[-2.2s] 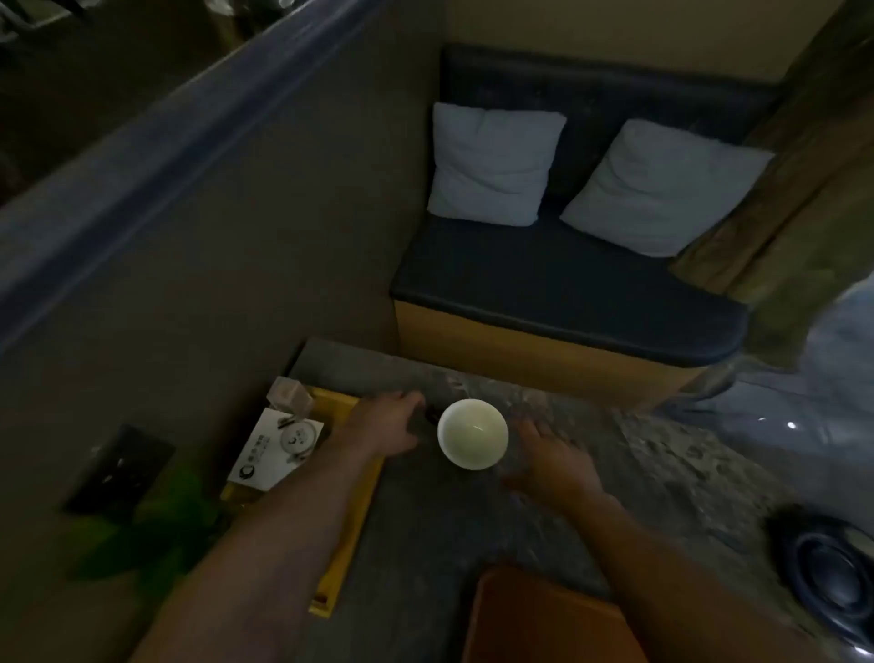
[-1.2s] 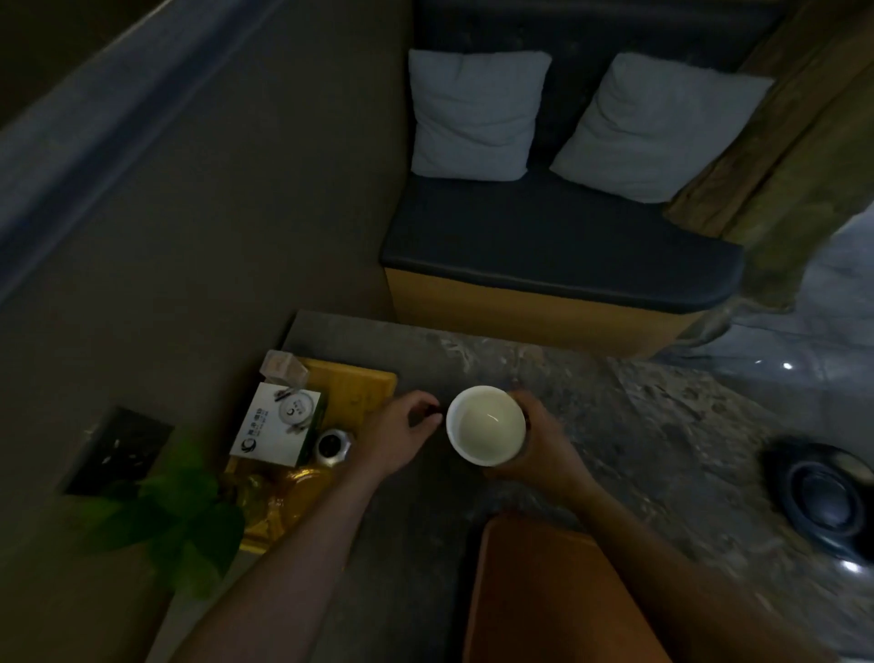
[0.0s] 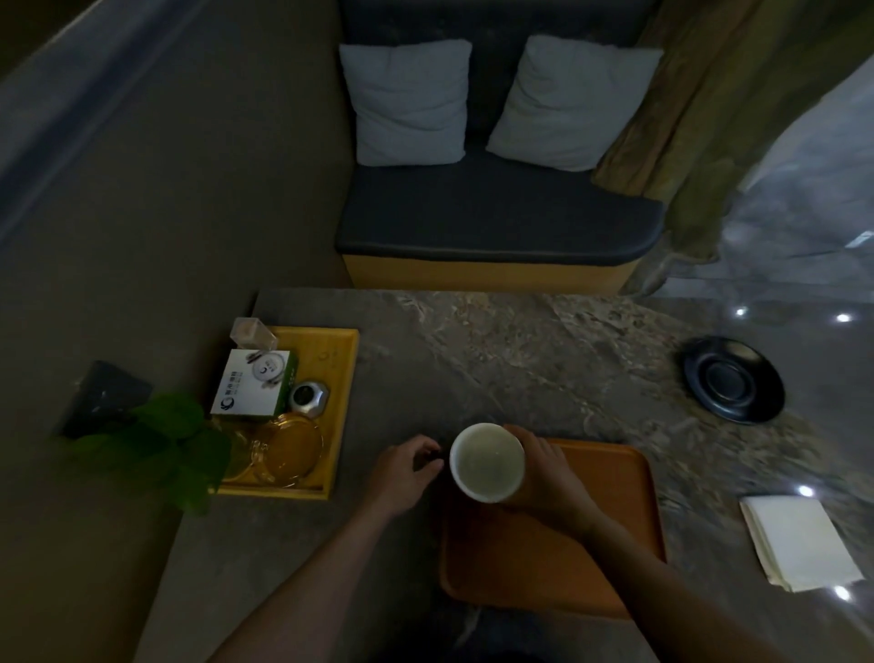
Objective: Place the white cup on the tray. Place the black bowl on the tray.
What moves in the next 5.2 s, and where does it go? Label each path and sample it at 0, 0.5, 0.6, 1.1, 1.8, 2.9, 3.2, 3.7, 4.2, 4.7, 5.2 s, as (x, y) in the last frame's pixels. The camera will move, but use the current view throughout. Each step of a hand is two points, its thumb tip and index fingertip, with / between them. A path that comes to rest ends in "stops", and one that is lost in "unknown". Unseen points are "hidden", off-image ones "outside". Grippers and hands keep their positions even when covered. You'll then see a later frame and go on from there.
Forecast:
shallow black bowl: (732, 380) (732, 380) (732, 380) (732, 380) (732, 380) (732, 380) (732, 380) (730, 383) (733, 385) (745, 400) (727, 437)
left hand: (441, 460)/(440, 447) (440, 462)/(434, 439) (438, 475)/(425, 445) (513, 571)/(498, 541) (720, 612)/(688, 571) (674, 415)/(658, 384) (700, 411)/(674, 351) (719, 421)/(679, 346) (727, 427)/(680, 349) (745, 454)/(682, 365) (727, 498)/(658, 397)
right hand: (485, 504)/(501, 427) (489, 501)/(516, 423) (500, 503)/(523, 429) (644, 575)/(641, 533) outside (807, 444)/(804, 398) (777, 418)/(789, 358) (758, 427)/(776, 357) (760, 432)/(775, 356) (783, 454)/(779, 368) (764, 501)/(770, 394)

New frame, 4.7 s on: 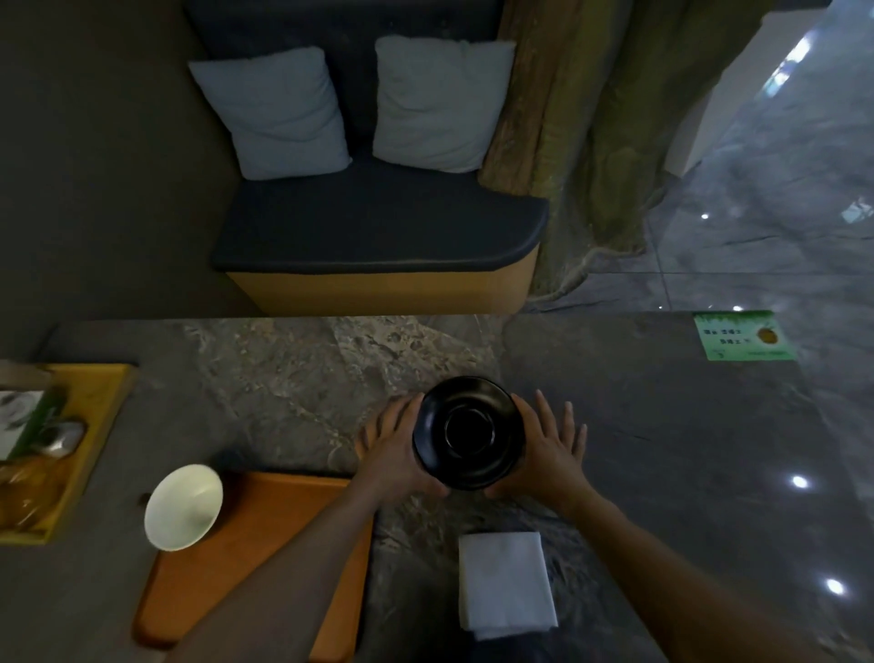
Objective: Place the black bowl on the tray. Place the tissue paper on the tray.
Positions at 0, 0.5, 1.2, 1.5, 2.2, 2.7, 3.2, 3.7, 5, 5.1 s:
shallow black bowl: (468, 432) (411, 478) (315, 555) (306, 562) (311, 547) stops
left hand: (449, 492)/(418, 394) (395, 544)/(357, 434) (288, 630)/(273, 506) (281, 634)/(265, 511) (291, 614)/(267, 502) (290, 605)/(261, 503) (276, 615)/(275, 588) outside/(361, 650) (475, 571)/(461, 524) (475, 572)/(462, 523)
right hand: (480, 493)/(513, 394) (421, 549)/(463, 430) (310, 631)/(374, 504) (300, 635)/(364, 514) (307, 609)/(367, 506) (308, 607)/(376, 512) (356, 646)/(381, 607) outside/(502, 630) (542, 582)/(523, 514) (542, 582)/(523, 515)

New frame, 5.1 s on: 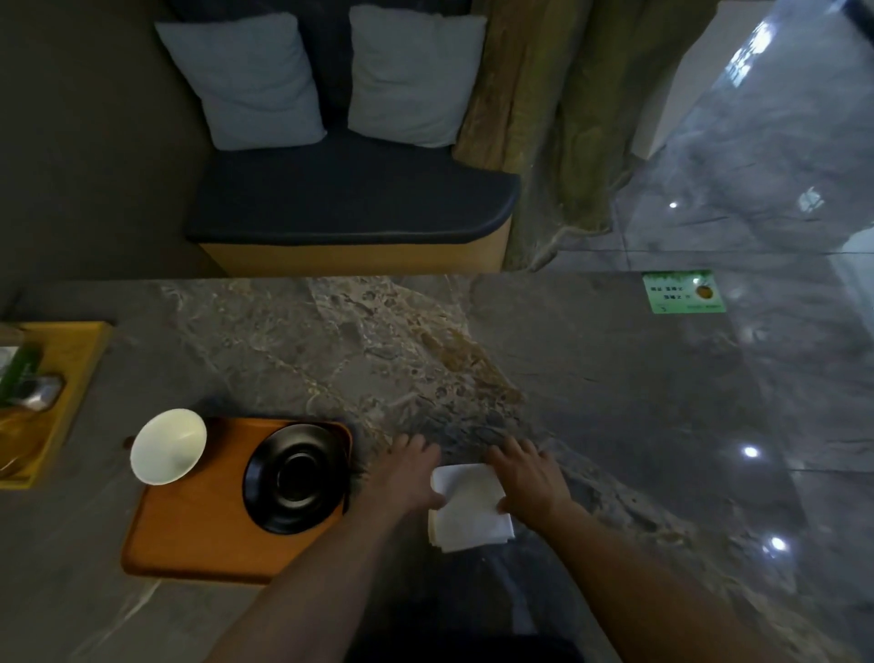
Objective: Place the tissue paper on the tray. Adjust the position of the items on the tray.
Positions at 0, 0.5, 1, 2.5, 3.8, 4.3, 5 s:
folded white tissue paper: (470, 506) (471, 522) (465, 539) (122, 564) (150, 528) (116, 534) (116, 534)
left hand: (443, 497)/(432, 457) (440, 505)/(435, 490) (427, 515)/(417, 497) (126, 533)/(116, 509) (164, 537)/(156, 489) (136, 484)/(129, 443) (151, 467)/(156, 407)
right hand: (502, 503)/(487, 448) (497, 508)/(502, 487) (500, 516)/(504, 495) (195, 544)/(196, 509) (199, 535)/(232, 477) (162, 489)/(196, 420) (162, 494)/(207, 441)

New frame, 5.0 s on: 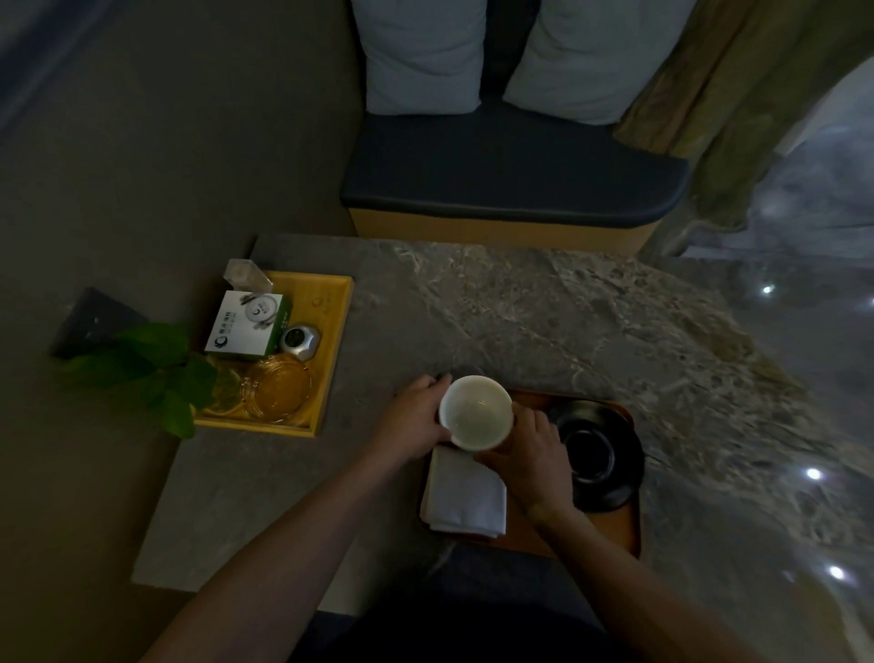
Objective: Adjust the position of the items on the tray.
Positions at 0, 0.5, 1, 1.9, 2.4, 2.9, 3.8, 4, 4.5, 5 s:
left hand: (455, 429)/(446, 368) (484, 452)/(449, 389) (448, 429)/(470, 369) (480, 448)/(450, 374) (454, 440)/(478, 359) (474, 454)/(463, 370) (469, 451)/(466, 367) (468, 451)/(466, 366) (457, 475)/(426, 436) (540, 503)/(527, 457)
right hand: (474, 457)/(507, 408) (492, 440)/(481, 365) (466, 454)/(502, 399) (482, 441)/(478, 370) (520, 420)/(511, 406) (531, 420)/(518, 403) (530, 422)/(521, 405) (531, 425)/(522, 405) (565, 478)/(576, 439) (628, 516)/(642, 459)

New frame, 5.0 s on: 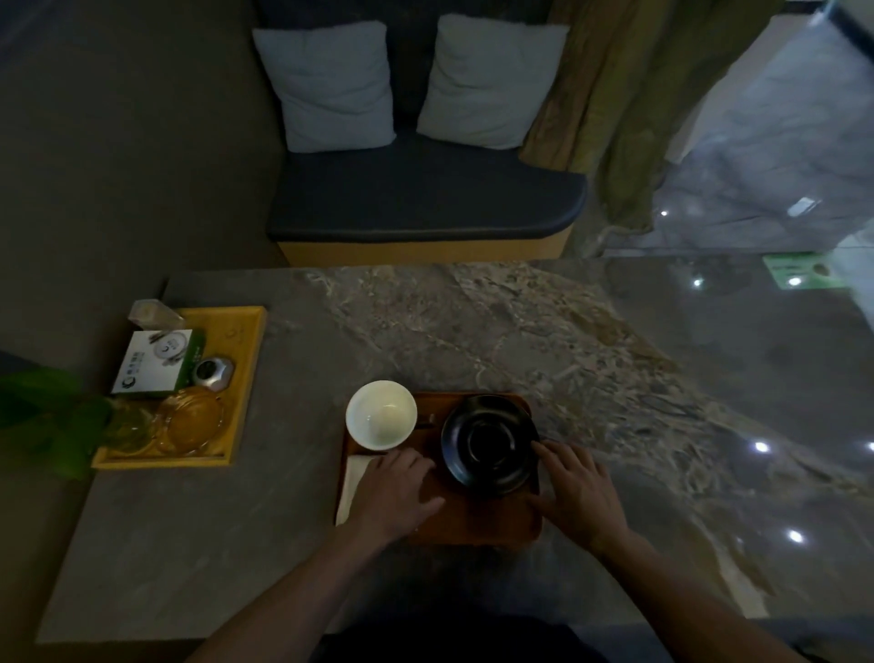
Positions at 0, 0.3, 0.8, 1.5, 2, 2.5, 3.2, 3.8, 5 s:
shallow black bowl: (489, 444) (489, 444) (494, 445) (485, 465) (481, 465) stops
left hand: (444, 493)/(434, 454) (472, 492)/(436, 428) (476, 491)/(439, 422) (466, 513)/(430, 440) (462, 513)/(427, 442) (458, 510)/(426, 439) (456, 508)/(424, 438) (448, 505)/(423, 442) (346, 531)/(360, 467)
right hand: (523, 494)/(535, 440) (521, 489)/(541, 417) (519, 489)/(536, 415) (514, 512)/(529, 439) (509, 506)/(525, 431) (508, 507)/(524, 432) (509, 507)/(523, 433) (506, 506)/(526, 432) (396, 529)/(400, 458)

